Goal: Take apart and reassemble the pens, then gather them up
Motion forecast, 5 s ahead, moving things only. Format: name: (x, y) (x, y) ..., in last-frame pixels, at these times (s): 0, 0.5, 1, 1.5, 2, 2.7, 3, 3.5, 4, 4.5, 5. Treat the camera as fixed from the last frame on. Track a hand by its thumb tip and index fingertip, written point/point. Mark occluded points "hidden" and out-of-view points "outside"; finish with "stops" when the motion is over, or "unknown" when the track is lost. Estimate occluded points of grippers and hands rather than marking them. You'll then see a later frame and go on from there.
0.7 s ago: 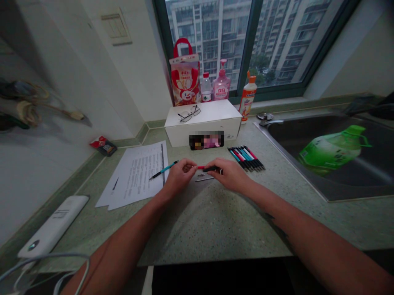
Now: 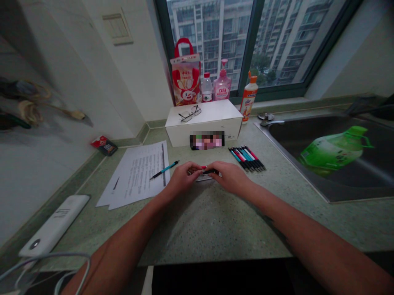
black pen grip section: (209, 171) (209, 168) (210, 169) (209, 169) (209, 169) (208, 169) (209, 168) (208, 168) (212, 179) (212, 187) (212, 187)
left hand: (201, 171)/(202, 170) (204, 171)/(202, 170) (203, 171)/(203, 170) (203, 171)/(204, 169) (202, 170)/(203, 168) (201, 169)/(203, 168) (202, 170)/(203, 169) (202, 170)/(204, 169) (205, 179)/(207, 178) (197, 174)/(198, 174) (198, 175)/(198, 176)
right hand: (209, 175)/(204, 172) (208, 171)/(206, 169) (208, 173)/(206, 167) (208, 170)/(207, 172) (207, 172)/(205, 166) (208, 170)/(206, 171) (208, 171)/(209, 170) (209, 170)/(209, 172) (210, 170)/(209, 173) (214, 175)/(214, 178) (217, 174)/(217, 176)

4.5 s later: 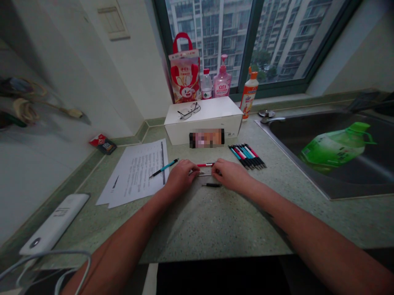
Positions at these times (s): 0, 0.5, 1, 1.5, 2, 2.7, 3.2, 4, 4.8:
left hand: (197, 172)/(198, 173) (198, 173)/(198, 175) (194, 173)/(195, 175) (193, 173)/(194, 175) (193, 172)/(193, 177) (201, 171)/(203, 171) (194, 168)/(196, 169) (195, 166)/(197, 167) (202, 170)/(201, 163)
right hand: (214, 173)/(214, 176) (217, 172)/(217, 175) (219, 171)/(219, 173) (217, 172)/(218, 174) (217, 172)/(218, 174) (213, 165)/(210, 161) (216, 166)/(216, 167) (215, 167)/(214, 168) (211, 168)/(211, 166)

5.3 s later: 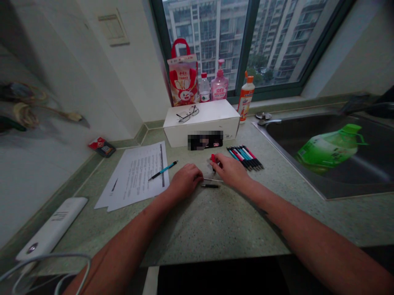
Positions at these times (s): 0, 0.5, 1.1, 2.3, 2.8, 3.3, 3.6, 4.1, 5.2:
red pen barrel: (214, 161) (218, 157) (215, 157) hidden hidden hidden hidden hidden (208, 167)
black pen grip section: (211, 186) (211, 186) (211, 186) (212, 186) (196, 164) (192, 159) (192, 159) (197, 165) (199, 166)
white ink refill: (212, 180) (207, 166) (202, 159) (203, 157) (204, 156) (203, 158) (203, 158) hidden hidden
left hand: (200, 179)/(201, 178) (197, 168)/(198, 170) (191, 162)/(194, 162) (208, 185)/(208, 184) (195, 165)/(195, 165) (189, 161)/(191, 160) (189, 161)/(190, 160) (195, 166)/(197, 166) (199, 169)/(198, 165)
right hand: (211, 162)/(213, 162) (216, 159)/(217, 159) (216, 159)/(212, 157) (216, 165)/(205, 158) (221, 164)/(207, 156) (221, 165)/(206, 158) (223, 165)/(207, 158) (218, 168)/(204, 163) (210, 169)/(206, 168)

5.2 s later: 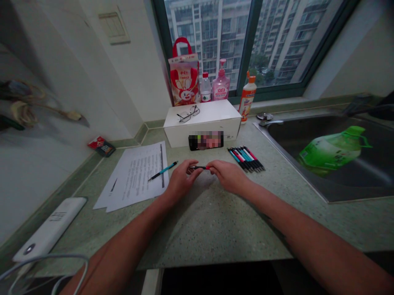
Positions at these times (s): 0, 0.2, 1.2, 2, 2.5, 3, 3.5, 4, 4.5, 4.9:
red pen barrel: (209, 168) (209, 169) (210, 170) (212, 166) (215, 160) (215, 161) (222, 161) (230, 155) (233, 156) (233, 156)
black pen grip section: (199, 167) (199, 169) (200, 169) (200, 167) (204, 170) (204, 171) (220, 174) hidden hidden hidden
teal pen barrel: (164, 170) (164, 170) (164, 170) (164, 170) (164, 170) (164, 170) (164, 170) (164, 170) (173, 165) (186, 163)
black pen grip section: (155, 176) (155, 176) (155, 176) (155, 176) (155, 176) (155, 176) (155, 176) (155, 176) (168, 173) (179, 170)
left hand: (199, 169)/(199, 166) (199, 170)/(200, 168) (199, 169)/(199, 168) (198, 170)/(199, 168) (205, 175)/(203, 172) (205, 176)/(204, 172) (205, 176)/(205, 170) (188, 164)/(189, 162) (173, 164)/(173, 164) (187, 164)/(189, 162)
right hand: (211, 170)/(206, 169) (211, 170)/(207, 170) (211, 171)/(207, 170) (210, 166)/(213, 167) (213, 158)/(216, 144) (213, 158)/(215, 145) (218, 156)/(222, 143) (227, 163)/(232, 157) (239, 159)/(236, 158) (217, 163)/(216, 159)

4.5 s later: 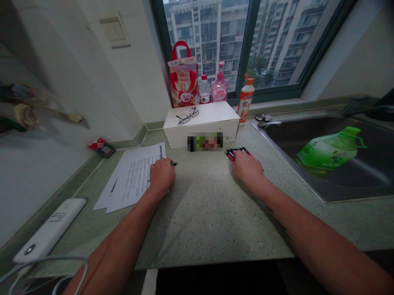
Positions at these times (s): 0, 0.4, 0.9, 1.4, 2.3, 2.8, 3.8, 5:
teal pen barrel: (171, 166) (184, 164) (204, 164) (206, 166) (209, 172) stops
black pen grip section: (167, 173) (177, 170) (191, 166) (194, 167) (197, 172) (198, 173) (198, 173) (190, 172)
left hand: (172, 165)/(172, 164) (186, 165)/(188, 163) (194, 169)/(195, 166) (193, 164)/(193, 171) (199, 170)/(198, 173) (200, 173)/(199, 176) (200, 173)/(203, 174) (193, 172)/(195, 172)
right hand: (238, 160)/(235, 159) (215, 163)/(214, 160) (216, 162)/(212, 162) (213, 167)/(211, 166) (208, 173)/(206, 172) (205, 173)/(204, 174) (207, 174)/(205, 172) (212, 171)/(207, 171)

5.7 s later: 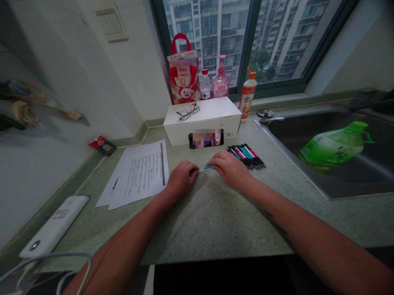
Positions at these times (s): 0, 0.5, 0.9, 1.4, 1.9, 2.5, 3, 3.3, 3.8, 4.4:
black pen grip section: (192, 173) (191, 172) (188, 170) (192, 170) (194, 173) (192, 173) (193, 171) (199, 170) (205, 165) (205, 165)
white ink refill: (203, 170) (201, 169) (201, 164) (207, 167) (209, 168) (209, 166) (207, 177) stops
left hand: (196, 172)/(198, 172) (194, 170)/(195, 171) (193, 167)/(195, 168) (198, 171)/(199, 166) (200, 172)/(201, 172) (196, 171)/(197, 172) (200, 171)/(200, 168) (205, 174)/(206, 168) (200, 166)/(200, 163) (199, 166)/(200, 165)
right hand: (213, 166)/(206, 167) (208, 171)/(206, 169) (210, 167)/(208, 164) (215, 164)/(214, 166) (216, 164)/(215, 168) (221, 161)/(220, 164) (218, 174)/(218, 174) (206, 177)/(207, 172) (212, 164)/(212, 167) (207, 169)/(208, 167)

